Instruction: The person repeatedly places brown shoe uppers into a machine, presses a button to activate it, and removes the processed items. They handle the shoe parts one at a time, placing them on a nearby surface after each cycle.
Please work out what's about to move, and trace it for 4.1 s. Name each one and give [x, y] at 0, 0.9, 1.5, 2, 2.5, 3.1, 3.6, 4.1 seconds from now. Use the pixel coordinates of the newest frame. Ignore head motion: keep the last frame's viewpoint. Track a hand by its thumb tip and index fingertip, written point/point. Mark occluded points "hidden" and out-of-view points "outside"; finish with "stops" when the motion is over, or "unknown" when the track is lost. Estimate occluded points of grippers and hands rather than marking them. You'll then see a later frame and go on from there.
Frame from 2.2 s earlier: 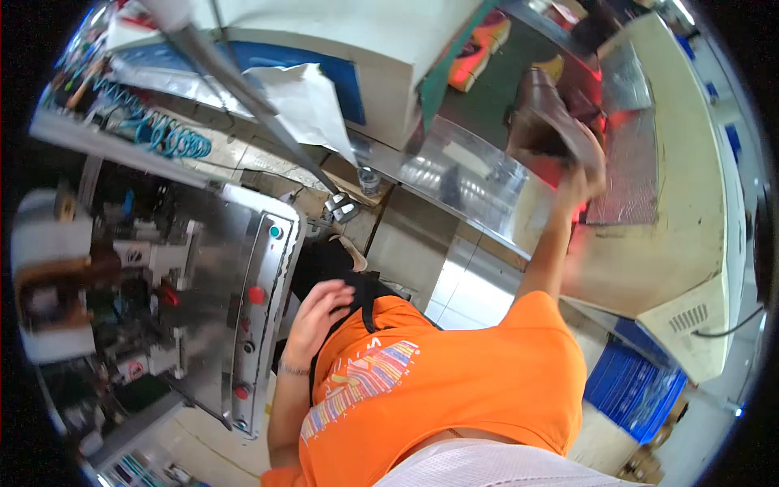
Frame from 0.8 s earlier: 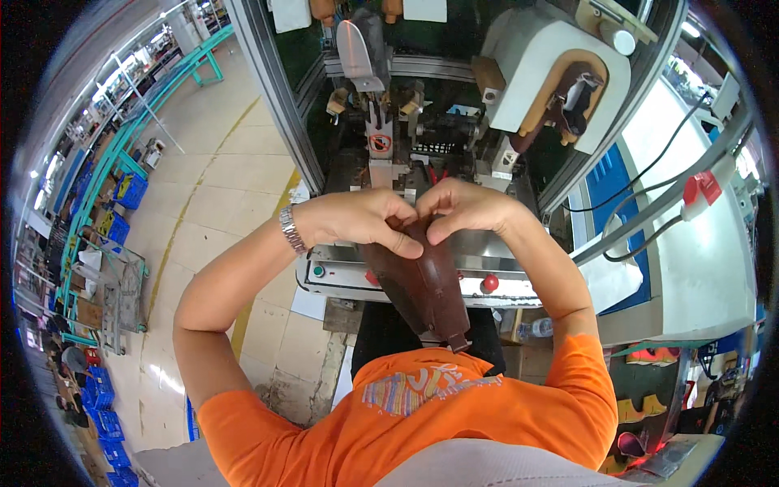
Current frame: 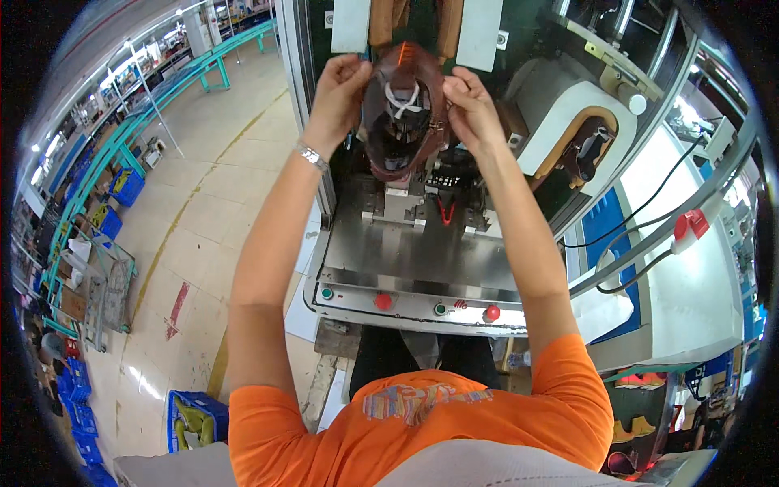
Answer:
brown leather shoe upper: [403, 112] [414, 109] [408, 88] [393, 95] [402, 96] [407, 84] [411, 86] [414, 107]
left hand: [366, 69]/[360, 60] [395, 116]/[394, 97] [402, 156]/[416, 126] [414, 157]/[408, 126] [414, 153]/[411, 124] [401, 161]/[409, 132] [397, 167]/[409, 132] [325, 292]/[301, 268]
right hand: [447, 86]/[454, 69] [430, 166]/[433, 161] [418, 150]/[405, 148] [411, 154]/[395, 141] [430, 147]/[413, 135] [421, 155]/[407, 146] [418, 158]/[407, 152] [622, 233]/[638, 212]

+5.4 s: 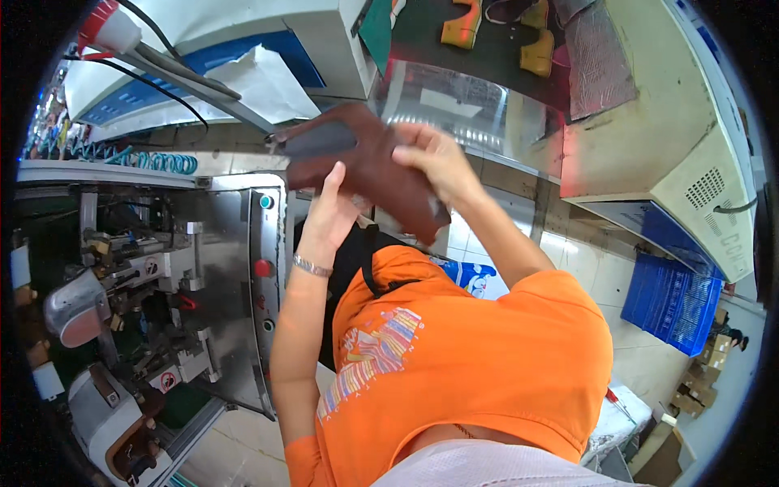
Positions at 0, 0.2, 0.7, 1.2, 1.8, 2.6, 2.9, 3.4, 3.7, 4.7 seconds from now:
brown leather shoe upper: [369, 164] [421, 80] hidden hidden hidden hidden hidden hidden hidden hidden
brown leather shoe upper: hidden [419, 213] [419, 213] [419, 213] [419, 213] [419, 213] [419, 213] [419, 213] [415, 191] [330, 167]
left hand: [343, 168]/[351, 156] [344, 185]/[337, 174] [262, 235]/[270, 228] [346, 361]/[363, 364] [227, 430]/[241, 439] [155, 397]/[175, 353] [270, 239]/[253, 224] [293, 225]/[281, 205] [293, 229]/[281, 206] [294, 235]/[281, 211]
right hand: [396, 151]/[393, 125] [434, 42]/[434, 26] [483, 4]/[488, 0] [471, 142]/[469, 121] [479, 147]/[474, 120] [483, 148]/[479, 117] [479, 149]/[476, 119] [444, 134]/[449, 115] [398, 190]/[405, 183] [340, 155]/[343, 143]

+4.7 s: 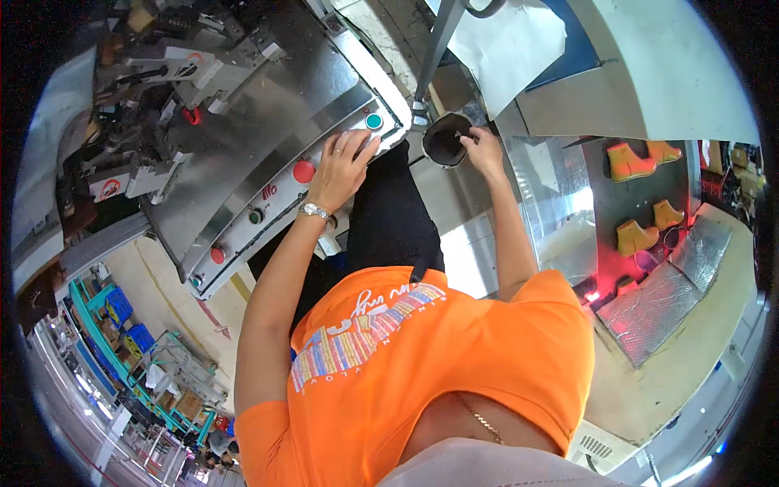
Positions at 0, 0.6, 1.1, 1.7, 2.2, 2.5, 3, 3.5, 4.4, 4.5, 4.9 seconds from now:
brown leather shoe upper: [40, 288] [40, 288] [40, 288] [40, 288] [40, 288] [40, 288] [40, 288] [40, 288] [37, 275] [35, 272] [38, 307]
brown leather shoe upper: [447, 140] [414, 420] [258, 434] [39, 164] hidden hidden hidden hidden hidden hidden hidden
left hand: [362, 165]/[378, 138] [379, 165]/[378, 136] [197, 193]/[271, 157] unknown
right hand: [463, 137]/[473, 128] [524, 191]/[534, 146] [493, 273]/[470, 228] unknown

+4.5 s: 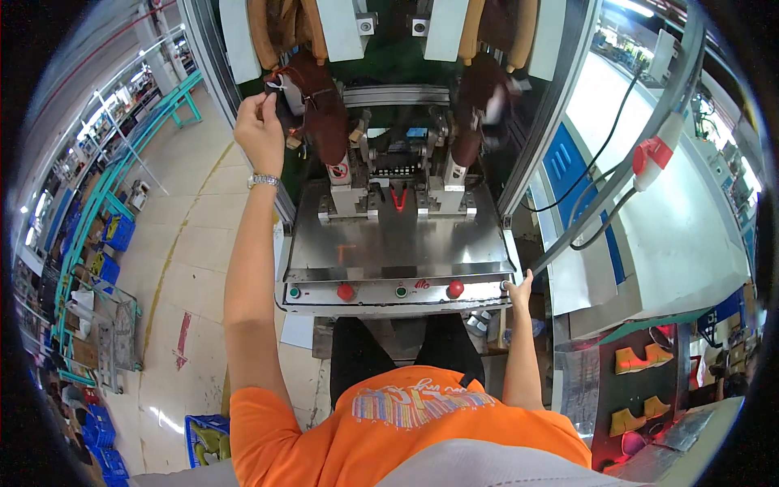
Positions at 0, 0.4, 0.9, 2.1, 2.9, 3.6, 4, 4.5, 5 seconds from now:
left hand: [271, 93]/[267, 97] [282, 105]/[268, 93] [301, 130]/[308, 114] [317, 144]/[319, 120] [315, 149]/[316, 123] [294, 165]/[285, 141] [285, 291]/[271, 283] [276, 288]/[264, 282] [275, 303]/[263, 284]
right hand: [506, 283]/[531, 269] [469, 257]/[475, 240] [345, 153]/[342, 162] [355, 150]/[355, 155] [354, 150]/[354, 155] [360, 164]/[356, 162] [435, 267]/[437, 257] [600, 366]/[605, 362] [608, 366]/[612, 366]

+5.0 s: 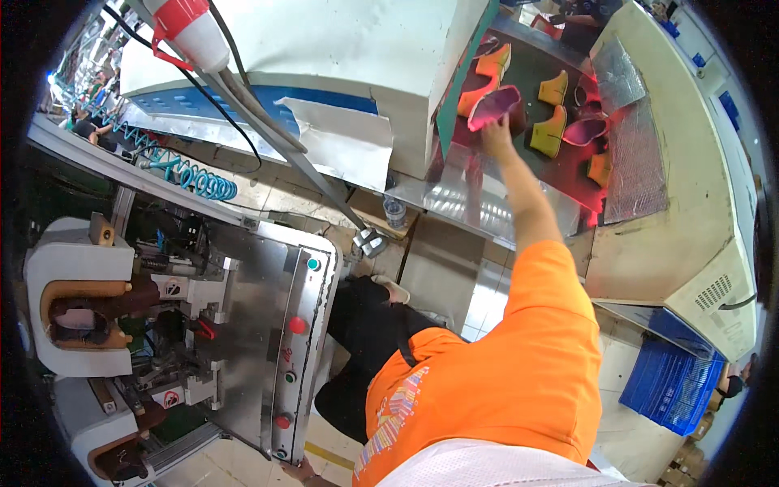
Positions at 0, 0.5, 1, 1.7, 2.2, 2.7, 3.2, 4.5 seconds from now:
brown leather shoe upper: [103, 310] [103, 310] [103, 310] [103, 310] [103, 310] [103, 310] [103, 310] [180, 452]
brown leather shoe upper: [497, 108] [438, 248] [256, 336] [262, 342] stops
left hand: [295, 452]/[278, 454] [281, 454]/[278, 451] [310, 412]/[287, 414] [313, 407]/[288, 412] [311, 407]/[285, 414] outside outside [300, 355]/[248, 362]
right hand: [486, 135]/[488, 129] [481, 199]/[461, 169] [299, 299]/[291, 291] [324, 233]/[316, 226] [322, 232]/[320, 220] [330, 222]/[327, 216] [301, 217]/[296, 210] outside

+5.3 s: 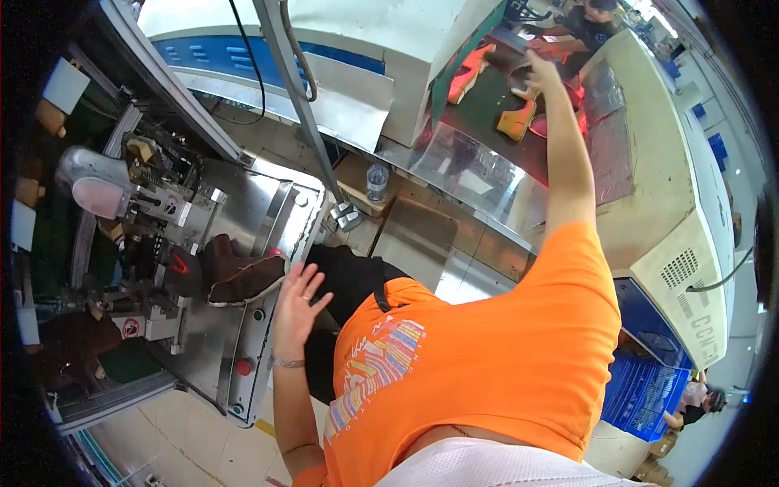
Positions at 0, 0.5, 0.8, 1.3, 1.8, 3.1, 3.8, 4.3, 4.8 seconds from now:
brown leather shoe upper: [71, 347] [71, 347] [70, 362] [192, 395] [341, 170] [439, 183] [460, 95] hidden hidden
right hand: [526, 49]/[528, 60] [351, 203]/[352, 204] [287, 270]/[280, 267] [287, 435]/[201, 370] [312, 217]/[318, 162] [472, 172]/[445, 170] [462, 85]/[471, 79] [439, 100]/[439, 95] [440, 172]/[437, 165]

